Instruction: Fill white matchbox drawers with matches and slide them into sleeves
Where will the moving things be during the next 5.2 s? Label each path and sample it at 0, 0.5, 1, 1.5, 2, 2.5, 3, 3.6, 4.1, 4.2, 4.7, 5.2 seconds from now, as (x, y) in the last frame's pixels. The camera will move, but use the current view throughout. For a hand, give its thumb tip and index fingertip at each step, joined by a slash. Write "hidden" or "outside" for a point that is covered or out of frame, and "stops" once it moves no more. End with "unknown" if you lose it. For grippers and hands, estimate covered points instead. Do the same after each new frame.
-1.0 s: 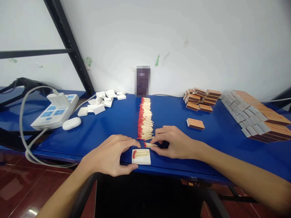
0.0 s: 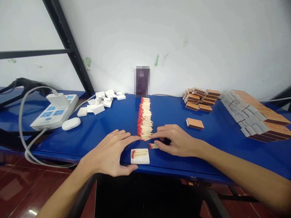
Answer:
left hand: (132, 166)/(139, 138) (134, 168)/(140, 139) (134, 168)/(140, 139) (133, 168)/(141, 140) (134, 167)/(141, 138) (134, 168)/(141, 139) (135, 167)/(142, 141) (134, 166)/(140, 140) (136, 167)/(133, 147) (137, 167)/(133, 149) (137, 167)/(137, 146) (137, 167)/(137, 146)
right hand: (156, 142)/(150, 141) (156, 143)/(150, 143) (155, 141)/(149, 141) (155, 139)/(149, 138) (154, 139)/(149, 140) (155, 140)/(150, 141) (155, 139)/(151, 141) (158, 140)/(160, 143) (159, 148)/(159, 144) (159, 148)/(158, 144) (161, 148)/(157, 142) (158, 149)/(154, 145)

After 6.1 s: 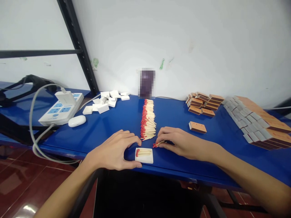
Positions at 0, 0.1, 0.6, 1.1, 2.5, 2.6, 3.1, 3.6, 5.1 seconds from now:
small bunch of red-tipped matches: (159, 144) (160, 144) (161, 144) (162, 141) (144, 152) (144, 152) (146, 152) (146, 152) hidden
left hand: (142, 166)/(139, 148) (142, 165)/(139, 149) (142, 164)/(138, 150) (144, 165)/(138, 151) (145, 164)/(138, 151) (146, 164)/(137, 151) (144, 161)/(139, 149) (143, 152)/(138, 151) (141, 165)/(139, 152)
right hand: (159, 146)/(157, 148) (160, 145)/(158, 148) (162, 144)/(161, 148) (166, 144)/(166, 146) (149, 157)/(145, 162) (148, 157)/(145, 161) (155, 158)/(149, 153) (153, 164)/(154, 160) (154, 141)/(155, 143)

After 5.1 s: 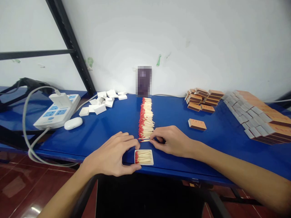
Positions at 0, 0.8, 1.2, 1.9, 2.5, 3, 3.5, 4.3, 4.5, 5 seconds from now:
small bunch of red-tipped matches: (145, 140) (146, 141) (145, 141) (148, 141) (149, 144) stops
left hand: (139, 166)/(137, 152) (139, 171)/(141, 144) (140, 169)/(140, 141) (141, 170)/(145, 141) (142, 170)/(147, 142) (142, 169)/(142, 145) (142, 171)/(144, 147) (142, 171)/(144, 148) (142, 171)/(143, 147) (143, 170)/(138, 148)
right hand: (153, 140)/(154, 143) (153, 141)/(150, 140) (154, 142)/(152, 142) (153, 142)/(151, 142) (157, 144)/(157, 146) (156, 140)/(155, 144) (157, 143)/(155, 144) (162, 142)/(157, 143) (160, 143)/(156, 143) (154, 144)/(154, 144)

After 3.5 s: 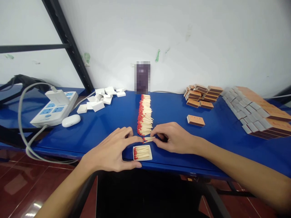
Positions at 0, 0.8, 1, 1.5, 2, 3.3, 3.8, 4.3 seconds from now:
left hand: (140, 166)/(143, 144) (141, 167)/(142, 145) (141, 167)/(141, 144) (141, 165)/(137, 145) (140, 164)/(137, 148) (135, 160)/(135, 148) (140, 165)/(142, 133) (140, 165)/(143, 133)
right hand: (156, 139)/(153, 140) (160, 139)/(156, 140) (158, 139)/(155, 140) (152, 140)/(152, 140) (151, 139)/(149, 140) (154, 137)/(150, 138) (154, 136)/(148, 138) (153, 137)/(146, 136)

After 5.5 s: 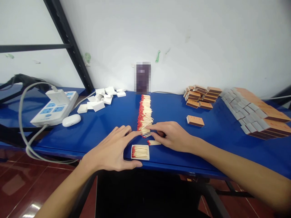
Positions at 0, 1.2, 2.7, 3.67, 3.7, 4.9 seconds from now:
left hand: (141, 165)/(143, 133) (141, 165)/(143, 134) (141, 164)/(146, 135) (141, 165)/(146, 138) (141, 165)/(146, 138) (138, 161)/(135, 148)
right hand: (153, 134)/(146, 131) (152, 134)/(148, 136) (157, 137)/(158, 140) (154, 134)/(156, 137) (154, 135)/(156, 138) (155, 145)/(154, 141)

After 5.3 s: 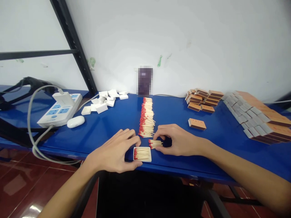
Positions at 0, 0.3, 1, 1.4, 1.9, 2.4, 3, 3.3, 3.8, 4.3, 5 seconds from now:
small bunch of red-tipped matches: (156, 144) (156, 143) (159, 142) (160, 140) (156, 139) (145, 150) (145, 150) hidden hidden hidden hidden
left hand: (140, 163)/(137, 150) (140, 162)/(138, 150) (142, 162)/(138, 150) (145, 161)/(141, 149) (145, 161)/(140, 148) (146, 160)/(139, 149) (146, 160)/(139, 148) (146, 161)/(139, 148) (146, 160)/(139, 149) stops
right hand: (157, 148)/(157, 144) (157, 146)/(157, 144) (158, 144)/(158, 146) (159, 142)/(160, 144) (160, 142)/(158, 143) (146, 154)/(147, 157) (149, 150)/(148, 153) (150, 150)/(147, 153) (151, 157)/(149, 161) (149, 158)/(146, 157) (149, 161)/(144, 156)

